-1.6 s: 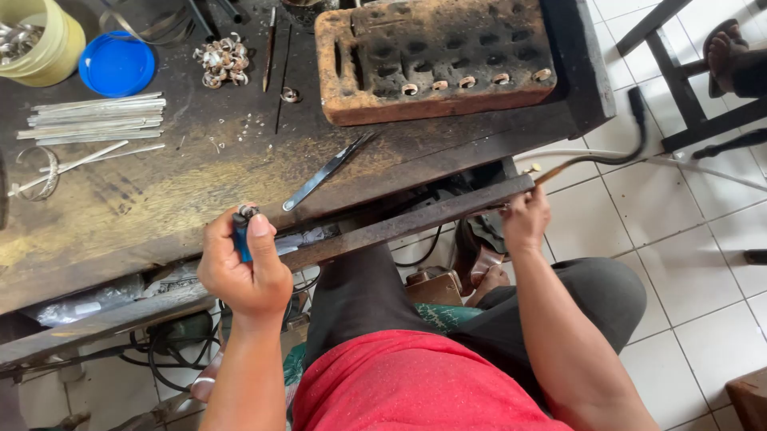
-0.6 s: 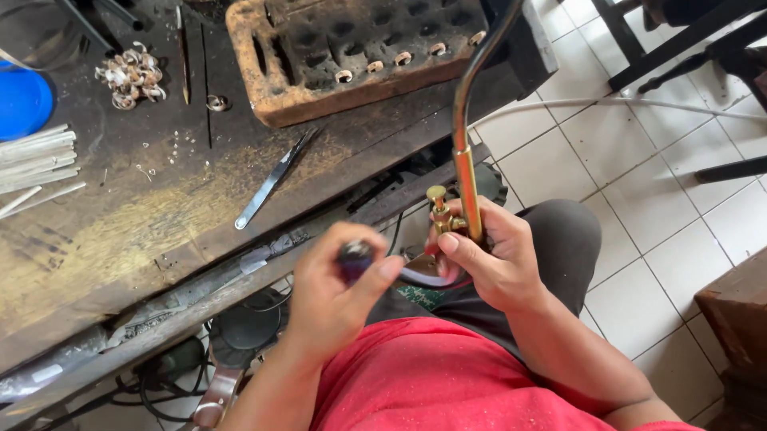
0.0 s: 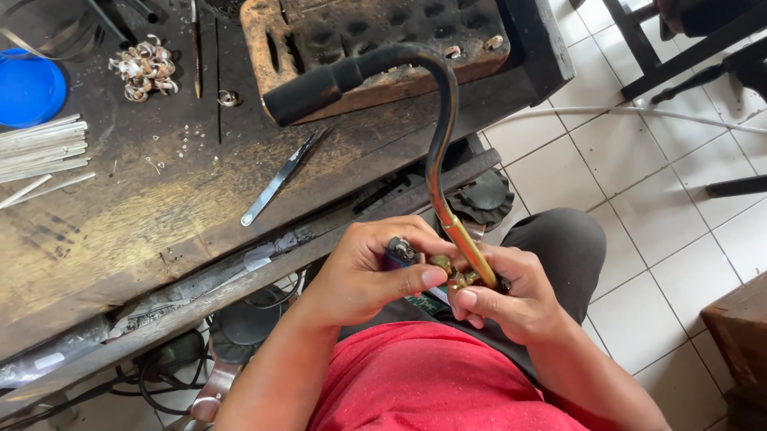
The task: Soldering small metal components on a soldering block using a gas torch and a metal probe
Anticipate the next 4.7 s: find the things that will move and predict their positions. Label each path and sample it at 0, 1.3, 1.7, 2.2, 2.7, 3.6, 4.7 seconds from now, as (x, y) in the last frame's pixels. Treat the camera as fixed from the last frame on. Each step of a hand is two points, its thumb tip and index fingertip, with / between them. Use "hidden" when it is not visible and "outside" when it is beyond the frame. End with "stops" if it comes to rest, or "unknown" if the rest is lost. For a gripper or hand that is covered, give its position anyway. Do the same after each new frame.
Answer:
brass gas torch with curved black neck: (434, 168) (429, 195) (441, 186) (567, 157) (604, 133) (555, 139) (570, 131)
blue plastic lighter: (399, 255) (274, 182) (315, 195) (81, 244) (58, 217) stops
thin metal probe: (218, 81) (218, 81) (218, 81) (218, 81) (218, 81) (218, 81) (193, 103)
left hand: (441, 276)/(459, 251) (227, 137)/(330, 160) (309, 159)/(363, 175) (101, 251)/(83, 214) (236, 222)/(211, 201) (210, 143)/(190, 137) (176, 142)/(177, 155)
right hand: (461, 295)/(449, 276) (426, 275)/(430, 272) (432, 268)/(434, 261) (506, 223)/(507, 190) (533, 194)/(535, 165) (521, 206)/(527, 204) (544, 210)/(550, 209)

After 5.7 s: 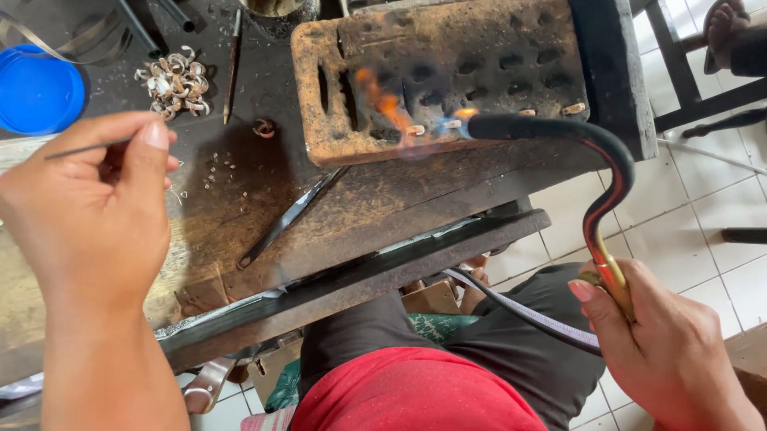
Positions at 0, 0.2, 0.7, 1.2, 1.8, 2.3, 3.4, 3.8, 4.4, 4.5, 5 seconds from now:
brass gas torch with curved black neck: (603, 206) (631, 205) (623, 218) (632, 230) (644, 227) (628, 227) (644, 233) (618, 231) (688, 230) (654, 228) (686, 234)
thin metal probe: (102, 146) (165, 166) (325, 219) (332, 216) (345, 211) (345, 215) (342, 213) (346, 212) (341, 212) stops
left hand: (152, 122)/(161, 122) (180, 222)/(218, 209) (323, 238)/(331, 214) (330, 236)/(335, 212) (345, 232)/(349, 209) (346, 232)/(349, 212) (342, 234)/(346, 211) (345, 232)/(349, 209) (340, 233)/(347, 209) stops
right hand: (584, 293)/(604, 306) (600, 290)/(605, 280) (586, 300)/(586, 292) (593, 312)/(596, 300) (594, 301)/(605, 292) (587, 308)/(591, 307) (593, 312)/(601, 306) (582, 312)/(586, 306) (615, 301)/(605, 313) (597, 301)/(595, 312) (618, 308)/(613, 317)

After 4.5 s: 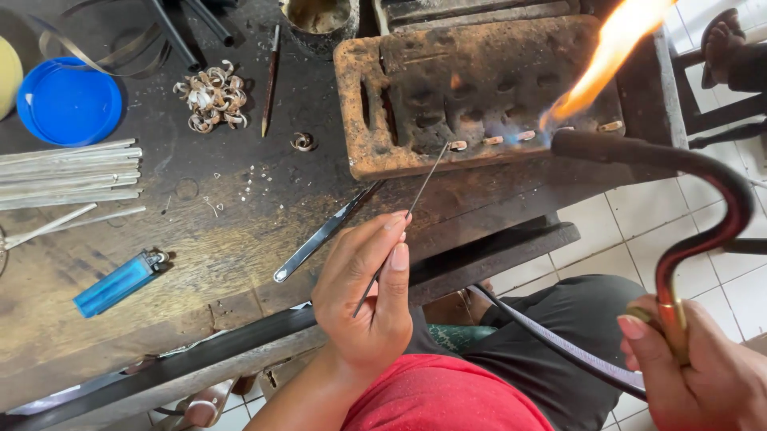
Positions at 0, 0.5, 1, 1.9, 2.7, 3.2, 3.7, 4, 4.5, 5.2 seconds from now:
brass gas torch with curved black neck: (693, 245) (725, 251) (658, 252) (650, 249) (655, 248) (666, 253) (688, 249) (668, 250) stops
right hand: (636, 317)/(632, 328) (657, 324)/(650, 332) (621, 332)/(628, 320) (614, 334)/(628, 329) (621, 333)/(631, 316) (625, 335)/(639, 335) (634, 330)/(645, 319) (624, 335)/(636, 331) (622, 336)/(636, 327) (623, 331)/(636, 320)

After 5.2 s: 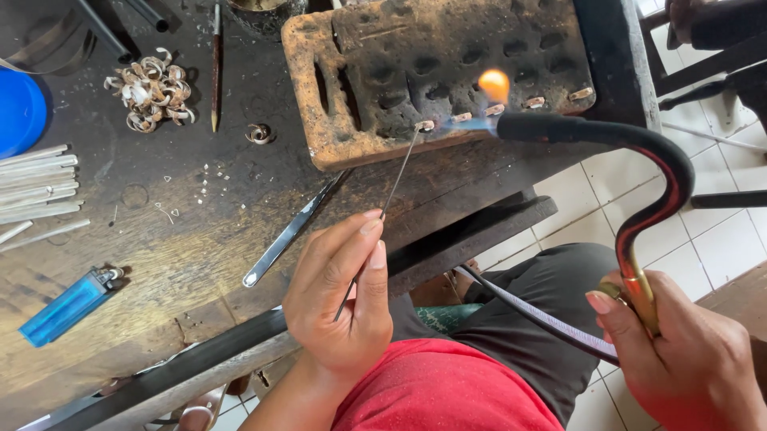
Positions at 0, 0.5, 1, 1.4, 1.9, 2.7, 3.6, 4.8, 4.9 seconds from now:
brass gas torch with curved black neck: (645, 217) (678, 220) (646, 216) (651, 219) (650, 218) (639, 218) (687, 212) (707, 219) (673, 219)
right hand: (604, 300)/(616, 288) (622, 299)/(625, 297) (606, 302)/(614, 290) (598, 305)/(621, 291) (607, 304)/(615, 295) (606, 303)/(611, 289) (630, 293)/(624, 317) (638, 296)/(636, 321) (624, 302)/(626, 297)

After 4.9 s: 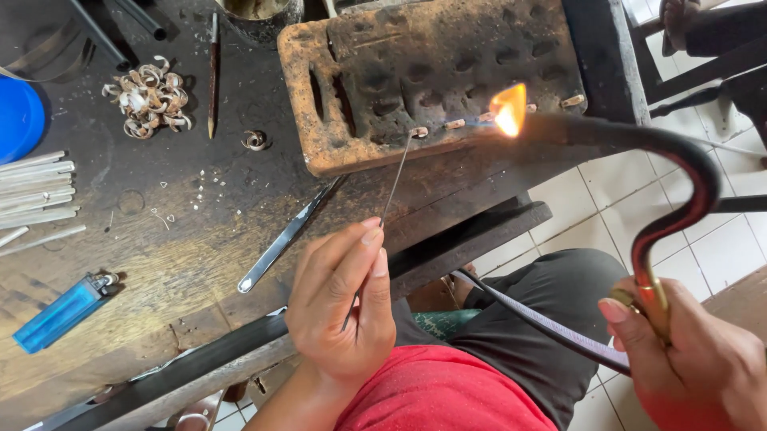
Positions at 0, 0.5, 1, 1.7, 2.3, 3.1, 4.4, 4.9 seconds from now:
brass gas torch with curved black neck: (665, 224) (631, 225) (638, 224) (637, 220) (629, 221) (621, 223) (627, 219) (640, 221)
right hand: (617, 307)/(620, 302) (597, 308)/(624, 326) (597, 310)/(605, 308) (596, 306)/(604, 303) (593, 307)/(598, 305) (588, 308)/(592, 302) (587, 302)/(592, 304) (593, 303)/(601, 301)

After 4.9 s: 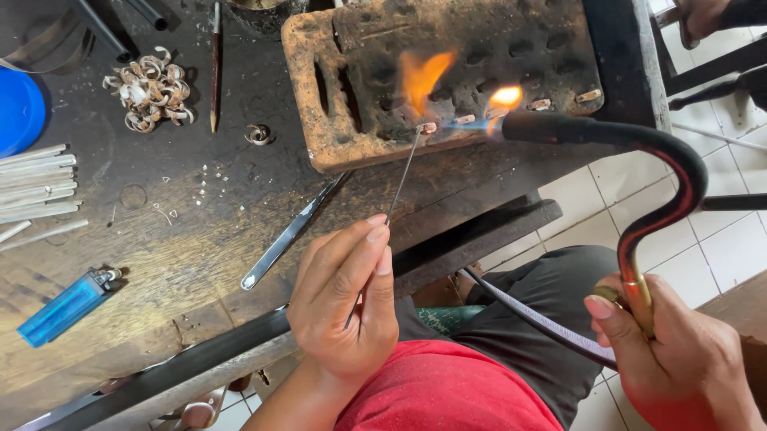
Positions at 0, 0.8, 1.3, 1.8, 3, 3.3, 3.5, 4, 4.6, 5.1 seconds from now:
brass gas torch with curved black neck: (653, 221) (642, 217) (634, 220) stops

